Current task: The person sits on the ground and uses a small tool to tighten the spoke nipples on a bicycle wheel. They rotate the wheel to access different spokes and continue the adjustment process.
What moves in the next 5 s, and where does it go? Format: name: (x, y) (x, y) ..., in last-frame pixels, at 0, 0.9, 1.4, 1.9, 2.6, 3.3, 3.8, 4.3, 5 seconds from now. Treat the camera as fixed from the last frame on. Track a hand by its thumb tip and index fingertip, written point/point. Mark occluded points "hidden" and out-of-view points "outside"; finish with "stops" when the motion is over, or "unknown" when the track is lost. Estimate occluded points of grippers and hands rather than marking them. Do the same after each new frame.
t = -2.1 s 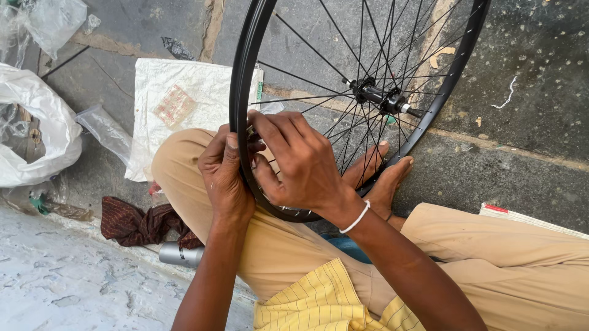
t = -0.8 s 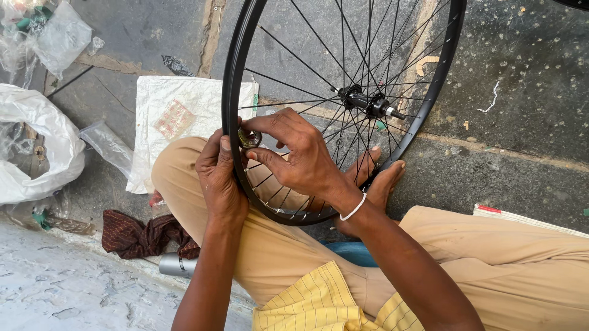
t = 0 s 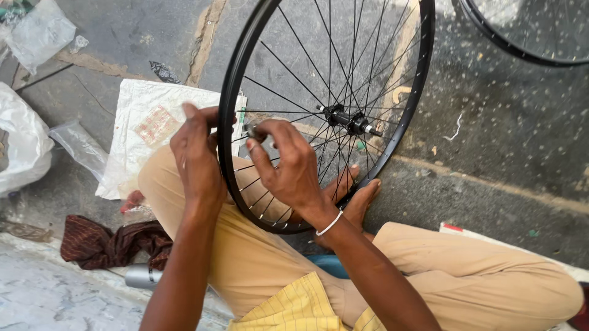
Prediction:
black spoked bicycle wheel: (342, 118) (318, 95) (320, 96) (330, 97) (335, 97) (334, 85) (347, 89) (352, 93) (349, 95)
round metal spoke wrench: (254, 132) (243, 140) (237, 141) (236, 140) (249, 142) (244, 130) stops
left hand: (193, 109)/(229, 116) (223, 139)/(237, 135) (223, 139)/(239, 139) (224, 135)/(238, 132) (228, 140)/(242, 140) (217, 111)/(238, 127) (220, 131)/(232, 134) (220, 131)/(233, 129) (223, 134)/(231, 128)
right hand: (244, 137)/(251, 126) (251, 151)/(251, 133) (247, 151)/(239, 133) (242, 155)/(239, 134) (249, 148)/(247, 123) (248, 142)/(254, 128) (252, 154)/(247, 116) (249, 142)/(245, 106) (248, 152)/(250, 131)

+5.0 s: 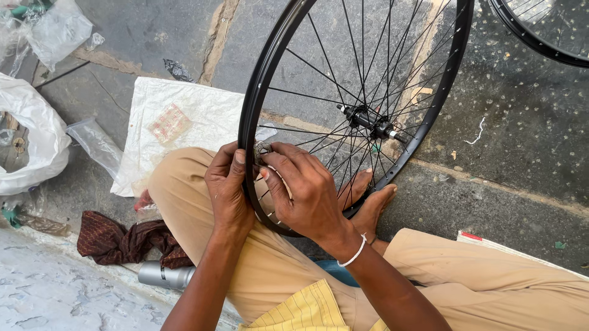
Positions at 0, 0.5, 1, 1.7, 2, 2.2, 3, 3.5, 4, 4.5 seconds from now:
left hand: (240, 153)/(248, 146) (238, 152)/(247, 148) (238, 151)/(246, 151) (240, 152)/(248, 151) (236, 151)/(246, 145) (216, 109)/(253, 129) (243, 152)/(255, 154) (245, 151)/(256, 150) stops
right hand: (266, 173)/(268, 153) (267, 172)/(270, 153) (269, 171)/(270, 152) (265, 161)/(268, 134) (261, 174)/(262, 149) (254, 161)/(261, 147) (272, 179)/(270, 149) (272, 180)/(271, 150) (273, 178)/(277, 152) (270, 176)/(275, 154)

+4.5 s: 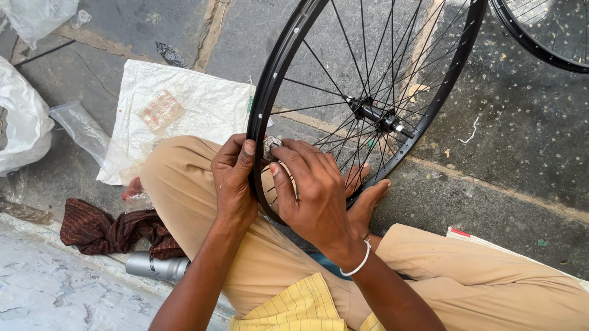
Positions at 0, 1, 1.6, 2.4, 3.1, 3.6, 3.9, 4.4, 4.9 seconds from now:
round metal spoke wrench: (271, 146) (275, 155) (265, 137) (264, 138) (263, 140) (259, 141) (264, 138) (264, 138) (298, 136)
left hand: (249, 143)/(261, 140) (230, 128)/(256, 129) (234, 138)/(247, 141) (237, 137)/(244, 131) (239, 138)/(249, 135) (237, 136)/(247, 133) (239, 138)/(249, 134) (241, 132)/(249, 128) (248, 134)/(261, 152)
right hand: (274, 169)/(280, 147) (273, 162)/(278, 145) (276, 161)/(270, 126) (268, 152)/(272, 131) (268, 150)/(268, 118) (264, 149)/(263, 117) (273, 149)/(272, 133) (264, 160)/(271, 141) (295, 149)/(303, 128)

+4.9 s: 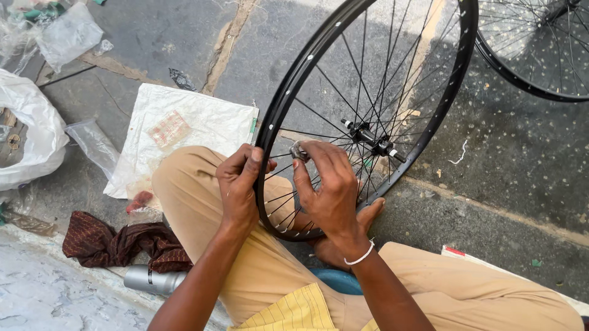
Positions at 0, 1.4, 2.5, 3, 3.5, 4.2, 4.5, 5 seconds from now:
round metal spoke wrench: (300, 152) (277, 157) (274, 160) (280, 164) (289, 157) (272, 159) (278, 158) (277, 158)
left hand: (255, 148)/(265, 166) (255, 157)/(266, 159) (253, 153)/(261, 154) (252, 135)/(267, 152) (255, 157)/(269, 172) (250, 156)/(258, 155) stops
right hand: (297, 163)/(304, 144) (281, 176)/(285, 155) (277, 181)/(279, 154) (277, 175)/(286, 164) (288, 172)/(300, 154) (278, 167)/(278, 139) (279, 177)/(285, 155) (281, 173)/(285, 160)

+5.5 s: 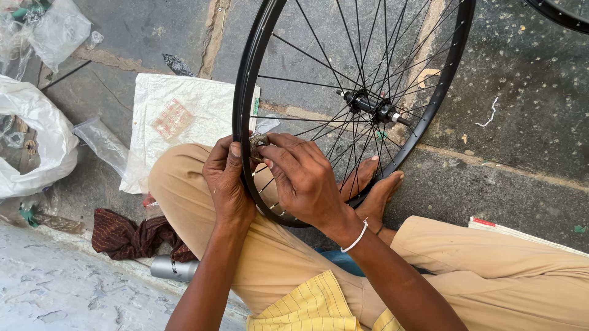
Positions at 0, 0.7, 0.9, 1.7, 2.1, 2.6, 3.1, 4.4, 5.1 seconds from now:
black spoked bicycle wheel: (366, 105) (370, 103) (369, 101) (348, 111) (342, 108) (349, 102) (365, 100) (366, 103) (363, 105)
round metal spoke wrench: (258, 143) (262, 147) (259, 142) (258, 141) (278, 146) (250, 146) (259, 144) stops
left hand: (234, 145)/(246, 137) (238, 148)/(246, 139) (237, 147)/(245, 138) (216, 102)/(237, 122) (230, 144)/(247, 158) (230, 141)/(244, 148) (235, 147)/(248, 141) (235, 145)/(248, 147) (228, 140)/(240, 140)
right hand: (269, 160)/(268, 144) (262, 151)/(263, 122) (265, 168)/(263, 131) (260, 150)/(263, 137) (280, 159)/(280, 136) (260, 157)/(256, 143) (267, 167)/(262, 131) (267, 155)/(264, 129) (259, 166)/(259, 133)

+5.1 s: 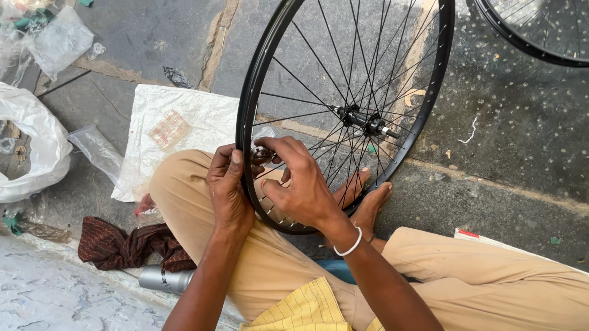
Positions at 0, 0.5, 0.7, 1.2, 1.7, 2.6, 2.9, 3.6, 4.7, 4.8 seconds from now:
round metal spoke wrench: (263, 154) (273, 140) (259, 146) (255, 149) (256, 147) (257, 148) (255, 143) (258, 149) stops
right hand: (260, 174)/(261, 144) (274, 152)/(283, 134) (266, 161)/(263, 132) (262, 153)/(258, 129) (255, 153)/(258, 130) (256, 150)/(259, 132) (265, 163)/(264, 144) (261, 154)/(259, 128) (267, 169)/(262, 135) (265, 165)/(262, 140)

